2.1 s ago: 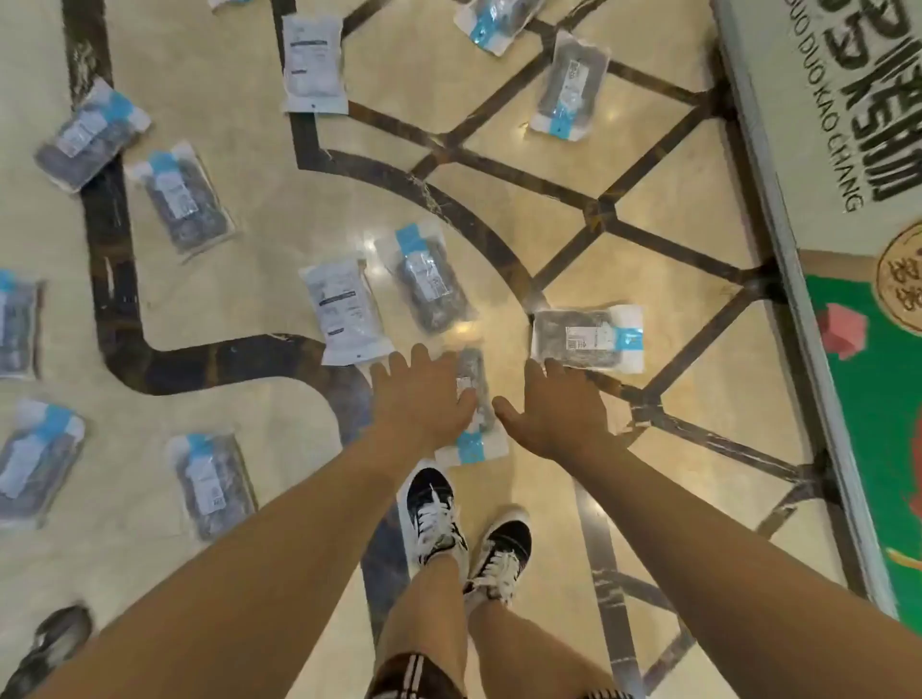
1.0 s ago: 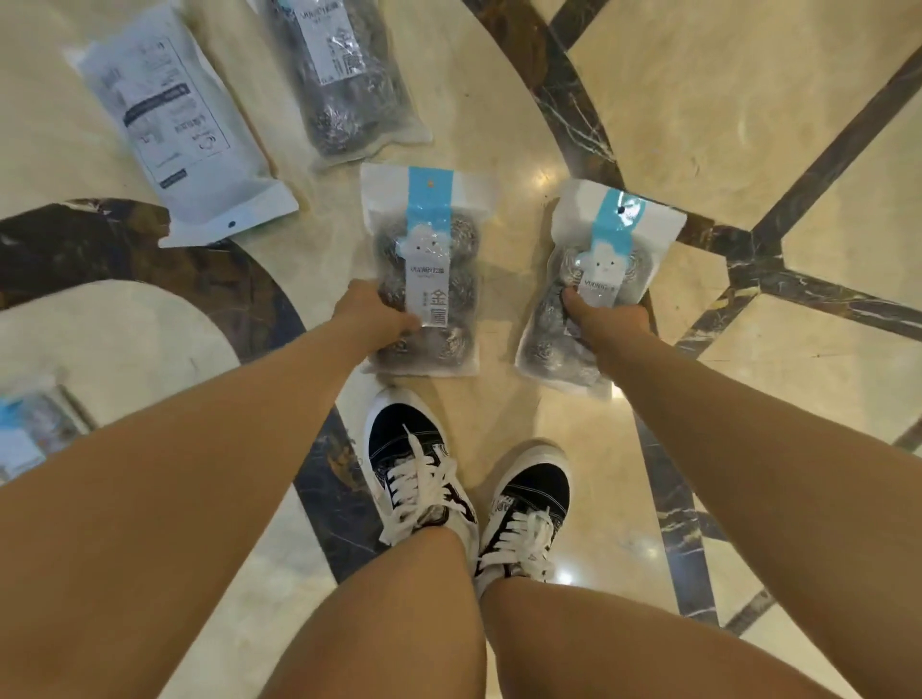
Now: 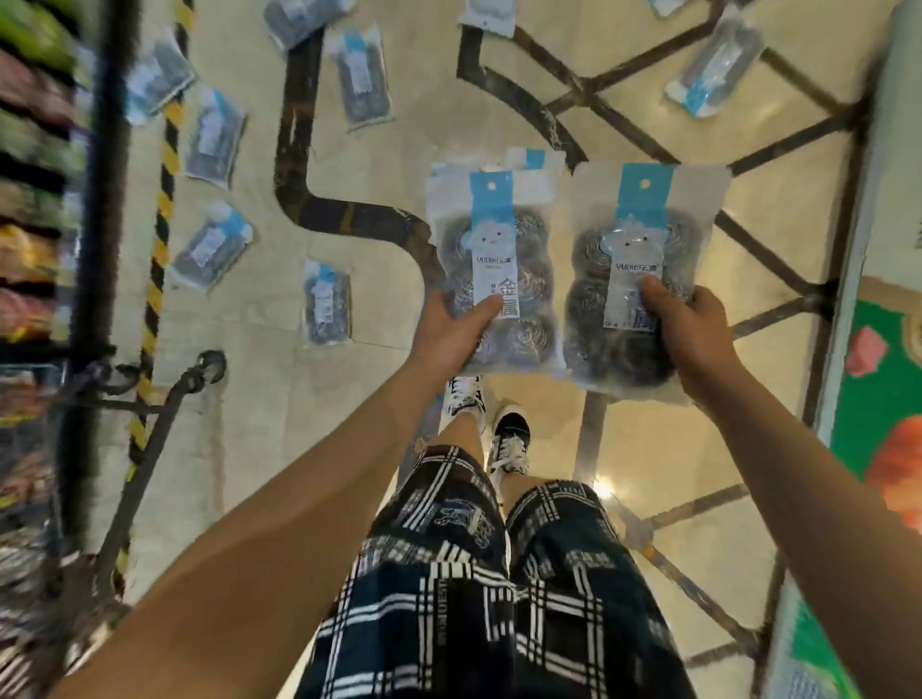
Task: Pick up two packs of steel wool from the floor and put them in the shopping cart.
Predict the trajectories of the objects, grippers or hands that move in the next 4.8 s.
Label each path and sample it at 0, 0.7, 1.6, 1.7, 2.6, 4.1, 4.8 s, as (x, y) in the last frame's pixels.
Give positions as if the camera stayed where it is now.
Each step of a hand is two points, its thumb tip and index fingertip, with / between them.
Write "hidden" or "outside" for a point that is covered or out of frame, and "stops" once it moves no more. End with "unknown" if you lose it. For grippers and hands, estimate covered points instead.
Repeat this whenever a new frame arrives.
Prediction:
steel wool pack with blue label: (494, 267) outside outside outside outside outside hidden
steel wool pack with blue label: (641, 281) outside outside outside outside outside hidden
left hand: (505, 292)/(473, 288) outside outside outside outside outside (260, 543)/(308, 373)
right hand: (641, 277)/(633, 291) outside outside outside outside outside (328, 682)/(525, 537)

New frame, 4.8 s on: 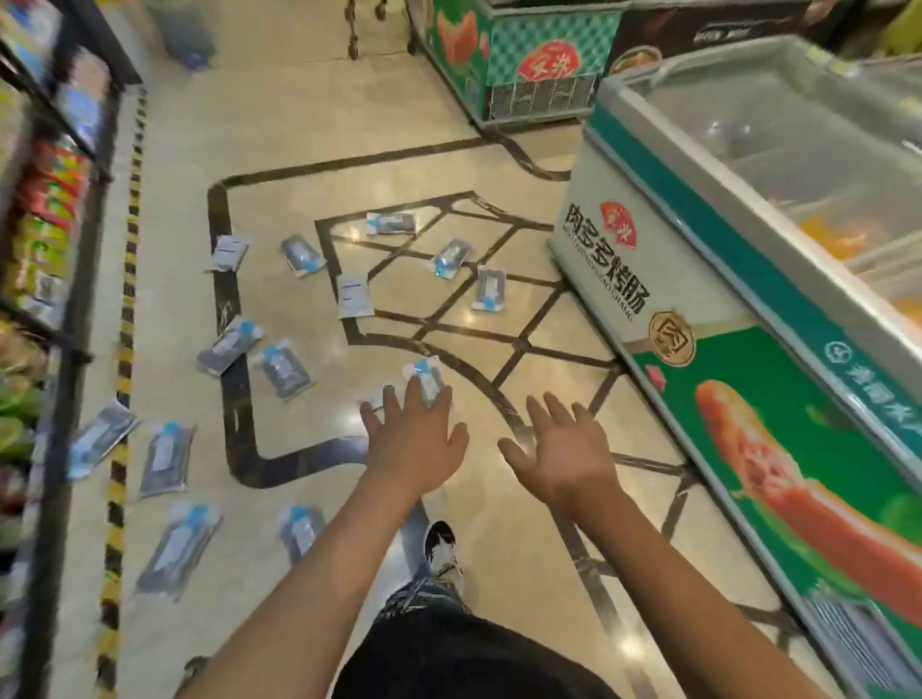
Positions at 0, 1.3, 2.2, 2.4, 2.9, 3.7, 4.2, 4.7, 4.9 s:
steel wool pack with blue label: (425, 379) hidden (429, 373) (441, 359) (451, 353) (450, 220) (479, 194) (484, 422) (492, 564)
steel wool pack with blue label: (490, 290) (490, 290) (490, 288) (489, 317) (487, 347) (475, 219) (479, 184) (432, 333) (401, 430)
left hand: (463, 420)/(446, 382) (482, 200)/(464, 206) (448, 372)/(428, 376) (456, 356)/(438, 361) (453, 360)/(440, 369) (451, 224)/(446, 231) (477, 195)/(459, 214) (482, 423)/(475, 456) (490, 568)/(483, 599)
right hand: (503, 437)/(528, 400) (491, 177)/(486, 176) (482, 305)/(479, 292) (471, 317)/(479, 310) (481, 330)/(485, 321) (472, 191)/(473, 193) (488, 144)/(471, 151) (446, 314)/(401, 308) (415, 417)/(365, 408)

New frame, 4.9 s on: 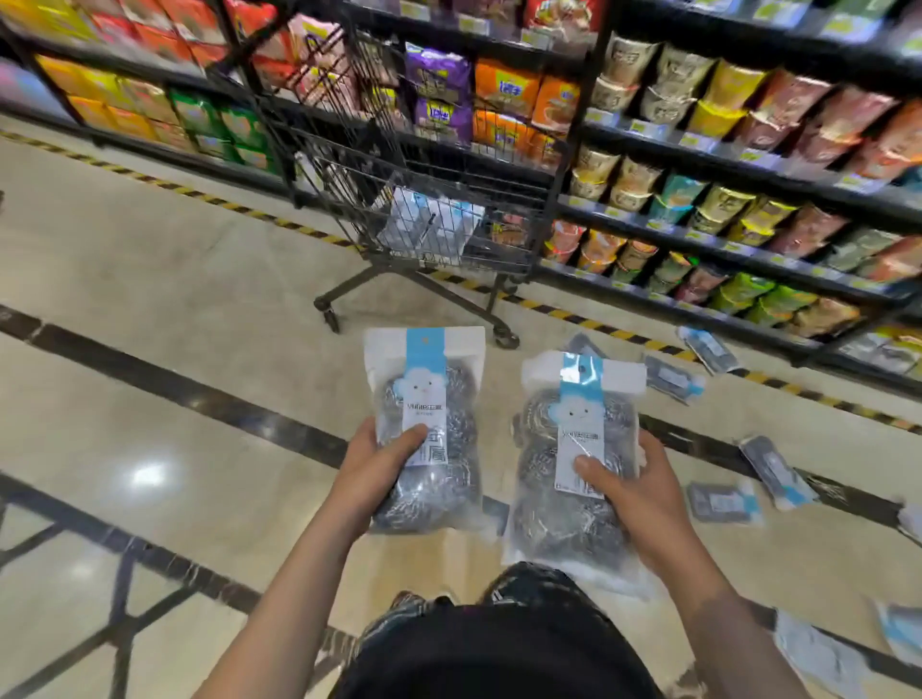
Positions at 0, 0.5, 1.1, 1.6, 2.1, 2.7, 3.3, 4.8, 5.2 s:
steel wool pack with blue label: (425, 429) (399, 218) (407, 102) (425, 142) (446, 201) (437, 164) (437, 164) hidden hidden
steel wool pack with blue label: (576, 464) (496, 255) (487, 138) (498, 163) (490, 223) (480, 175) hidden hidden hidden
left hand: (424, 429)/(411, 417) (400, 222)/(393, 227) (408, 116)/(403, 118) (435, 139)/(415, 164) (444, 216)/(437, 203) (440, 173)/(437, 178) (494, 103)/(508, 108) outside outside
right hand: (580, 465)/(615, 430) (495, 249)/(527, 236) (482, 134)/(509, 136) (492, 157)/(519, 165) (492, 222)/(519, 216) (483, 170)/(490, 182) (516, 137)/(543, 154) outside outside

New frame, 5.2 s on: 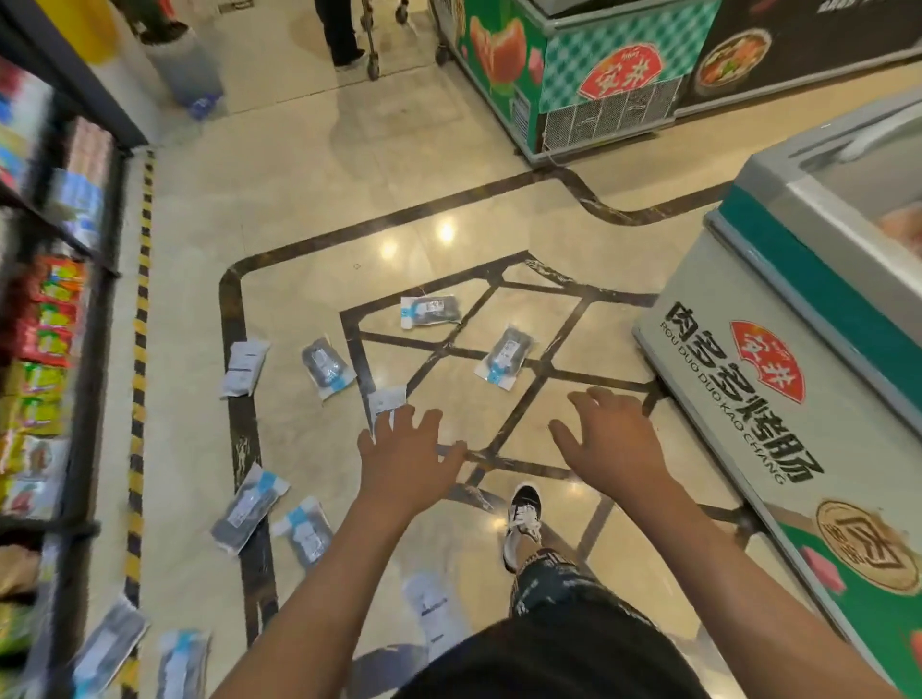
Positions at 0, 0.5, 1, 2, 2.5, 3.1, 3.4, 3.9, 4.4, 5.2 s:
steel wool pack with blue label: (429, 310) (429, 310) (429, 310) (428, 310) (444, 331) (448, 314) (444, 280) (448, 163) (513, 119) (620, 370)
steel wool pack with blue label: (506, 356) (506, 356) (506, 356) (512, 344) (508, 338) (503, 317) (503, 275) (517, 157) (571, 149) (569, 500)
left hand: (459, 439)/(438, 414) (451, 246)/(433, 240) (428, 197)/(419, 202) (458, 319)/(449, 313) (448, 332)/(429, 336) (454, 311)/(440, 315) (450, 268)/(438, 281) (456, 146)/(442, 162) (511, 118)/(511, 113) (613, 368)/(628, 372)
right hand: (554, 425)/(573, 403) (513, 233)/(525, 228) (474, 194)/(489, 199) (510, 336)/(526, 334) (501, 340)/(514, 349) (497, 316)/(509, 318) (501, 267)/(511, 276) (508, 142)/(524, 155) (563, 132)/(581, 141) (575, 482)/(577, 517)

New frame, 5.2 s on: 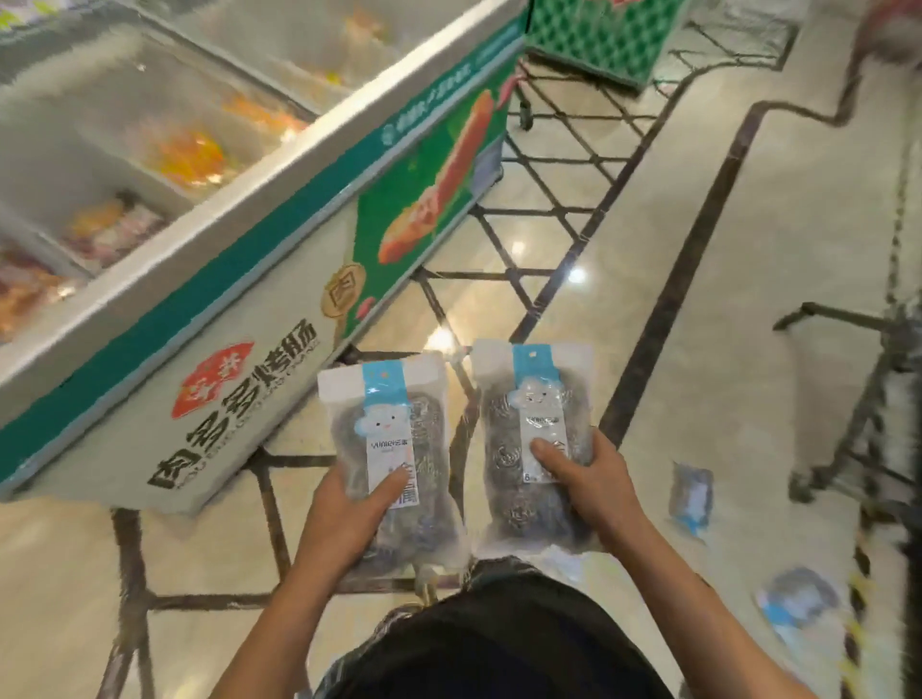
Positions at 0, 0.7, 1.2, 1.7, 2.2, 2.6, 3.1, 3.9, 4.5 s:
steel wool pack with blue label: (392, 464) (655, 257) (816, 177) outside outside outside outside outside outside
steel wool pack with blue label: (536, 447) (746, 305) (881, 251) outside outside outside outside outside outside
left hand: (403, 470)/(387, 457) (658, 263)/(647, 265) (819, 180)/(815, 177) outside outside outside outside outside outside
right hand: (535, 446)/(550, 433) (750, 294)/(761, 305) (886, 238)/(900, 250) outside outside outside outside outside outside

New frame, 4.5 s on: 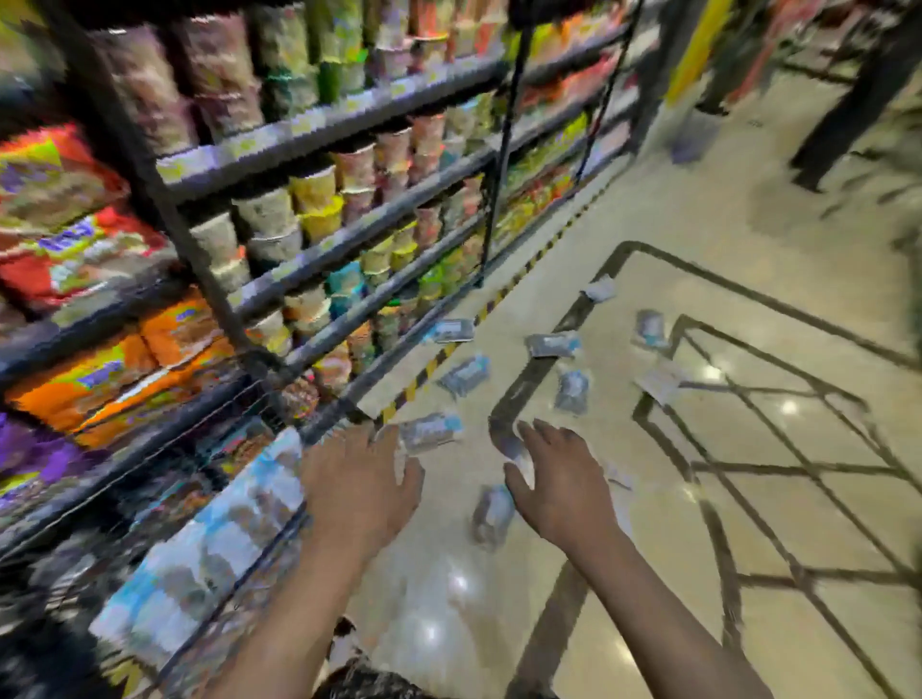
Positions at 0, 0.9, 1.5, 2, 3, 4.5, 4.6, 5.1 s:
steel wool pack with white printed back: (660, 380) (660, 380) (660, 380) (660, 380) (660, 380) (659, 391) (654, 392) (668, 401)
steel wool pack with blue label: (650, 329) (650, 329) (650, 329) (650, 329) (650, 329) (661, 337) stops
left hand: (412, 468)/(390, 463) (824, 419)/(800, 397) (894, 331)/(873, 318) outside/(907, 258) (806, 212)/(782, 215) (680, 363)/(666, 377) (671, 360)/(666, 383) (694, 379)/(680, 389)
right hand: (509, 464)/(522, 436) (913, 470)/(917, 468) outside outside (838, 199)/(820, 196) (674, 336)/(673, 327) (672, 337)/(672, 326) (682, 340)/(680, 333)

